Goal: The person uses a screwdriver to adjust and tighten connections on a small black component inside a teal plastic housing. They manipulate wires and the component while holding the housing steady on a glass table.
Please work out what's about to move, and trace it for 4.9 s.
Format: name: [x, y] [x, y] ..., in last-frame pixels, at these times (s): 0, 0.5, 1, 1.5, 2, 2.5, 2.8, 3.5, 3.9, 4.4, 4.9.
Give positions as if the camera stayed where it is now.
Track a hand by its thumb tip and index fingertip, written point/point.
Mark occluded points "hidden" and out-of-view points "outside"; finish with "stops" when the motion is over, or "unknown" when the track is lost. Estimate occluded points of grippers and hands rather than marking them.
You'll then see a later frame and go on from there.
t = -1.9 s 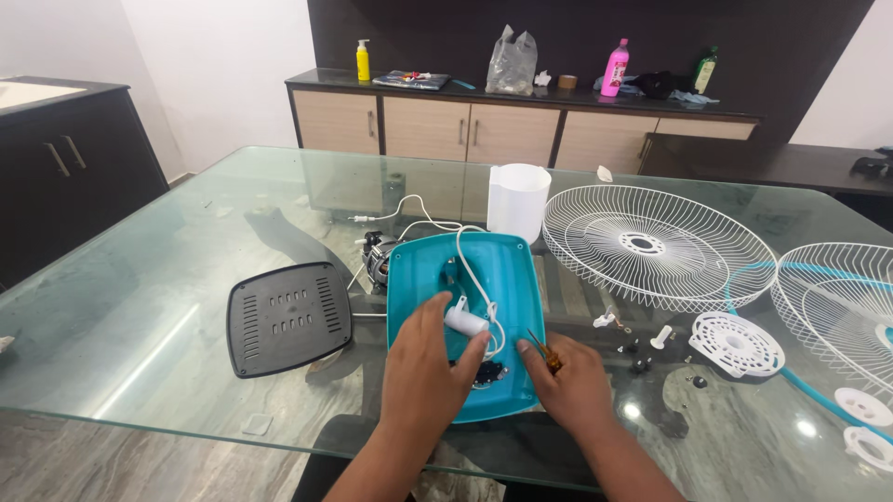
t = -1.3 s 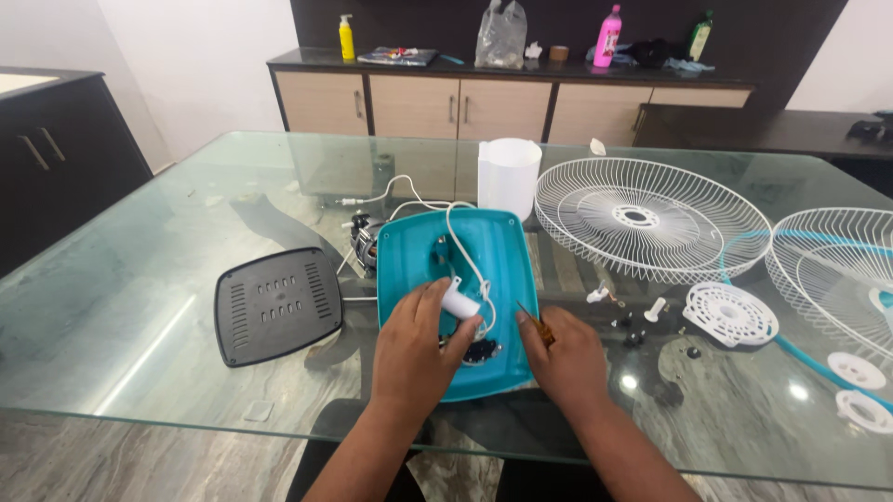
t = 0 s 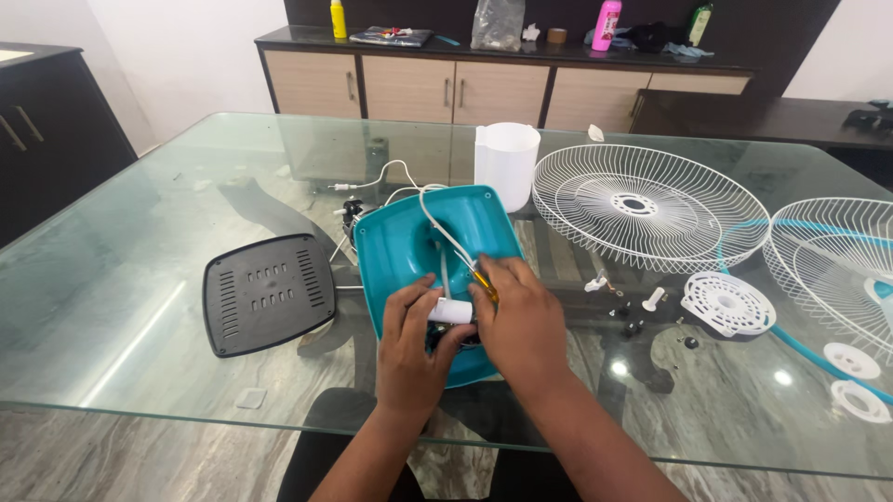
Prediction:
white cylindrical capacitor: [451, 311] [453, 306] [450, 294] [454, 260] [460, 263] [448, 247] [452, 251] [445, 261] [449, 264] [457, 274] [463, 283]
amber-handled screwdriver: [484, 284] [488, 283] [482, 286] [494, 286] [498, 295] [523, 279] [530, 282] [535, 286] [540, 288] [551, 289] [551, 291]
left hand: [474, 327]/[440, 290] [468, 327]/[448, 283] [462, 318]/[430, 268] [456, 277]/[457, 232] [454, 287]/[475, 254] [443, 282]/[465, 259] [438, 277]/[461, 262] [439, 285]/[465, 252] [458, 274]/[469, 257] [467, 296]/[473, 253] [476, 304]/[479, 263]
right hand: [475, 288]/[483, 258] [470, 284]/[484, 267] [468, 286]/[470, 274] [475, 290]/[488, 278] [481, 288]/[488, 276] [502, 289]/[513, 274] [509, 287]/[518, 274] [513, 286]/[518, 267] [517, 284]/[522, 266] [526, 282]/[529, 267] [527, 283]/[530, 269]

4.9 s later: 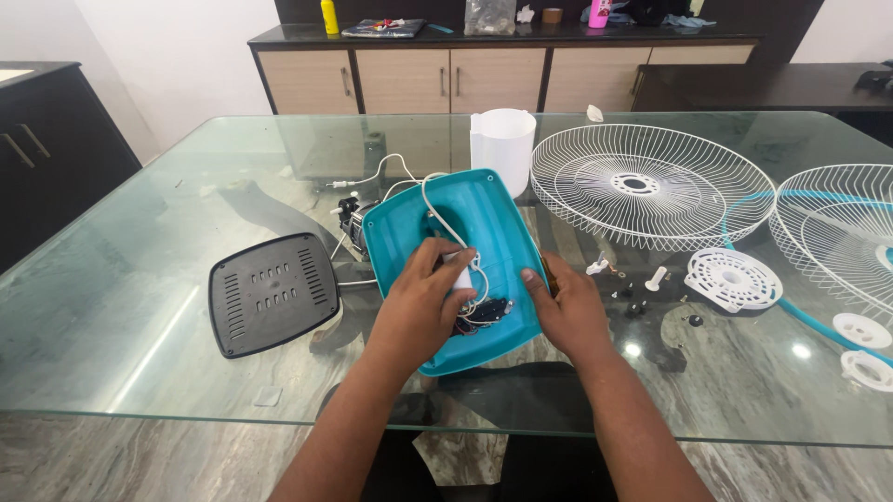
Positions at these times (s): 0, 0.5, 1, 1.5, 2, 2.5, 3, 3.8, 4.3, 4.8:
teal plastic fan base housing: [453, 269] [451, 268] [446, 263] [441, 263] [447, 266] [445, 265] [442, 264] [430, 261] [434, 264] [442, 264]
white cylindrical capacitor: [459, 272] [461, 272] [457, 272] [452, 273] [452, 271] [450, 272] [448, 270] [442, 264] [453, 270] [464, 271]
amber-handled screwdriver: [550, 276] [548, 275] [546, 275] [553, 272] [617, 264] [613, 271] [609, 272] [544, 268] [489, 257] [497, 258]
left hand: [473, 293]/[474, 251] [476, 292]/[476, 253] [470, 289]/[467, 250] [464, 288]/[461, 249] [467, 288]/[462, 251] [465, 286]/[448, 246] [462, 286]/[439, 245] [456, 278]/[426, 242] [465, 285]/[443, 245] [472, 286]/[452, 245]
right hand: [525, 269]/[528, 255] [523, 269]/[527, 258] [521, 268]/[527, 275] [527, 263]/[534, 263] [604, 272]/[614, 265] [609, 290]/[616, 285] [606, 283]/[610, 272] [507, 255]/[525, 245] [468, 252]/[473, 237] [472, 255]/[479, 243]

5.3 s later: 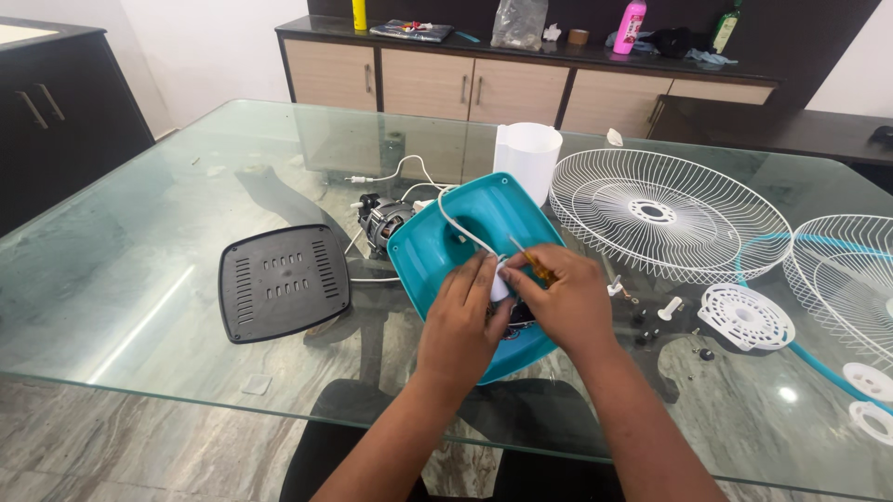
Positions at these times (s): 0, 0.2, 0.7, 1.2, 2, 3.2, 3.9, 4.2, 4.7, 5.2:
teal plastic fan base housing: [477, 275] [479, 271] [495, 267] [500, 272] [506, 276] [510, 279] [508, 278] [507, 279] [509, 277] [502, 268]
white cylindrical capacitor: [498, 283] [494, 276] [504, 270] [511, 275] [517, 279] [521, 283] [519, 282] [519, 283] [521, 281] [513, 275]
amber-handled screwdriver: [537, 266] [539, 257] [556, 242] [563, 246] [568, 266] [559, 276] [569, 278] [562, 279] [561, 282] [539, 265]
left hand: [508, 303]/[493, 255] [501, 304]/[485, 261] [457, 295]/[441, 263] [456, 300]/[440, 257] [470, 302]/[450, 259] [478, 306]/[452, 258] [476, 306]/[453, 259] [478, 307]/[455, 261] [477, 305]/[452, 259] [457, 284]/[444, 254]
right hand: [508, 272]/[514, 261] [509, 268]/[516, 262] [517, 259]/[524, 248] [525, 261]/[529, 257] [536, 264]/[537, 262] [541, 271]/[546, 262] [536, 272]/[554, 267] [541, 273]/[547, 263] [540, 273]/[546, 262] [529, 264]/[538, 261]

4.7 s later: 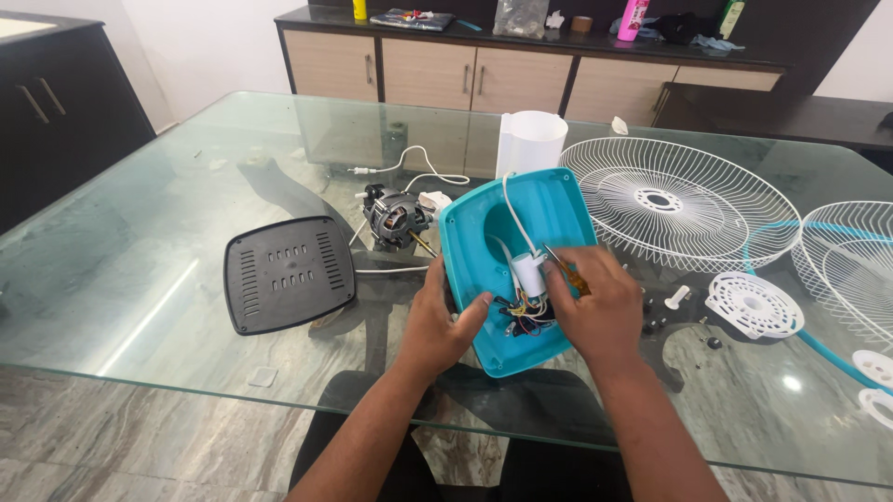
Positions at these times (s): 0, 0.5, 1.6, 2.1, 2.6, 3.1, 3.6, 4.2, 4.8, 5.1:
teal plastic fan base housing: [518, 271] [510, 262] [506, 248] [510, 252] [506, 255] [513, 256] stops
white cylindrical capacitor: [530, 275] [524, 269] [522, 260] stops
amber-handled screwdriver: [571, 275] [548, 258] [547, 253] [546, 252] [553, 259] [560, 255] [564, 251] [564, 252] stops
left hand: [486, 299]/[460, 253] [465, 278]/[451, 248] [469, 286]/[470, 240] [468, 290]/[475, 242] [466, 287]/[472, 244] [468, 285]/[477, 239] [478, 281]/[481, 245] stops
right hand: [550, 266]/[556, 255] [538, 258]/[547, 254] [534, 251]/[544, 246] [535, 247]/[547, 247] [542, 253]/[547, 242] [544, 247]/[552, 239] [543, 248]/[552, 248] [540, 246]/[557, 252] [546, 254]/[551, 246] [545, 254]/[553, 244]

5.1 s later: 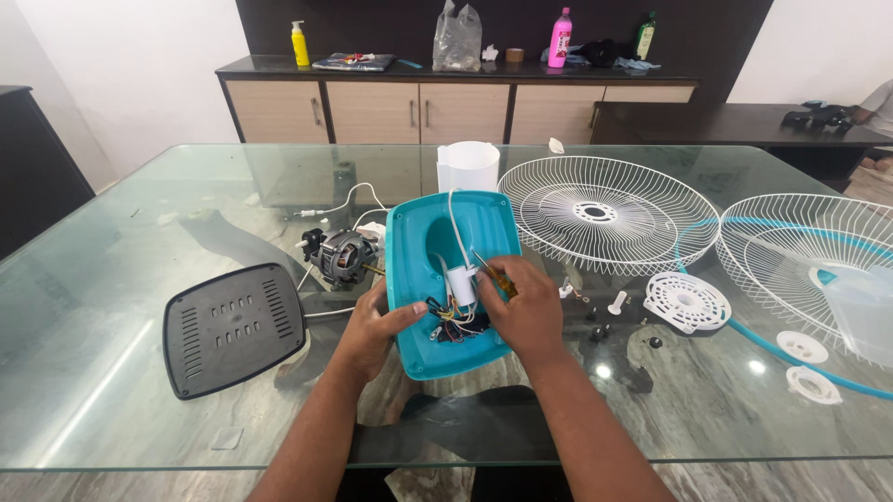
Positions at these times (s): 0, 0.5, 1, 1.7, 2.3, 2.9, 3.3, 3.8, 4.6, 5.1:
amber-handled screwdriver: [500, 279] [499, 276] [498, 281] [498, 274] [490, 271] [504, 268] [506, 267] [505, 275] [519, 295] [517, 293]
left hand: [420, 311]/[421, 276] [419, 311]/[420, 274] [420, 312]/[420, 277] [423, 313]/[422, 279] [422, 312]/[421, 278] [421, 314]/[421, 281] [421, 314]/[421, 279] [421, 314]/[420, 280] [406, 287]/[412, 281] [406, 286]/[411, 286]
right hand: [481, 276]/[487, 266] [477, 273]/[490, 277] [478, 277]/[481, 263] [479, 274]/[488, 273] [476, 271]/[487, 270] [478, 271]/[478, 272] [481, 273]/[477, 272] [510, 281]/[511, 270] [507, 299]/[511, 278] [505, 297]/[506, 276]

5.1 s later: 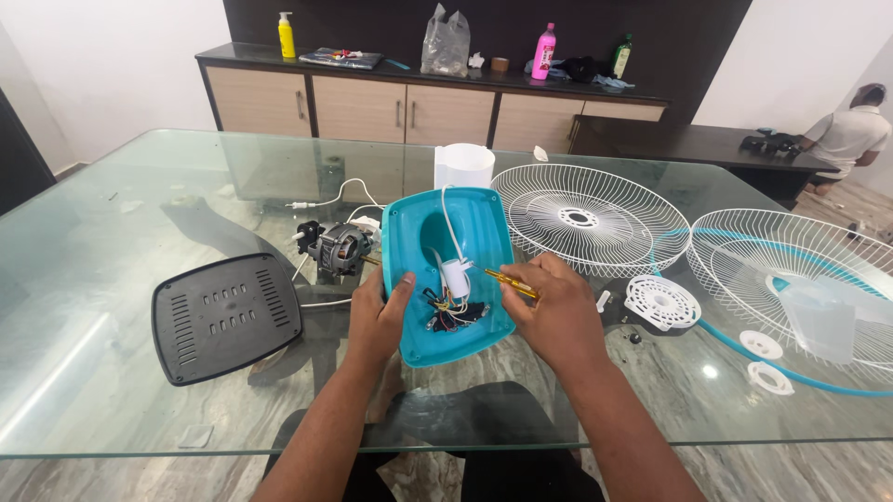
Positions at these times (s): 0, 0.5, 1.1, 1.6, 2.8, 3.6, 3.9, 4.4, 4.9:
amber-handled screwdriver: [515, 284] [513, 282] [506, 272] [503, 271] [512, 284] [499, 273] [497, 275] stops
left hand: [408, 276]/[410, 277] [409, 276]/[409, 278] [407, 279]/[411, 274] [407, 282]/[410, 275] [407, 287]/[410, 276] [403, 296]/[410, 279] stops
right hand: [504, 288]/[505, 268] [503, 287]/[504, 267] [499, 278]/[510, 262] [495, 278]/[514, 262] [503, 290]/[505, 273] [498, 283]/[509, 279] [505, 263]/[521, 285] [508, 286]/[514, 273] [501, 276]/[518, 276]

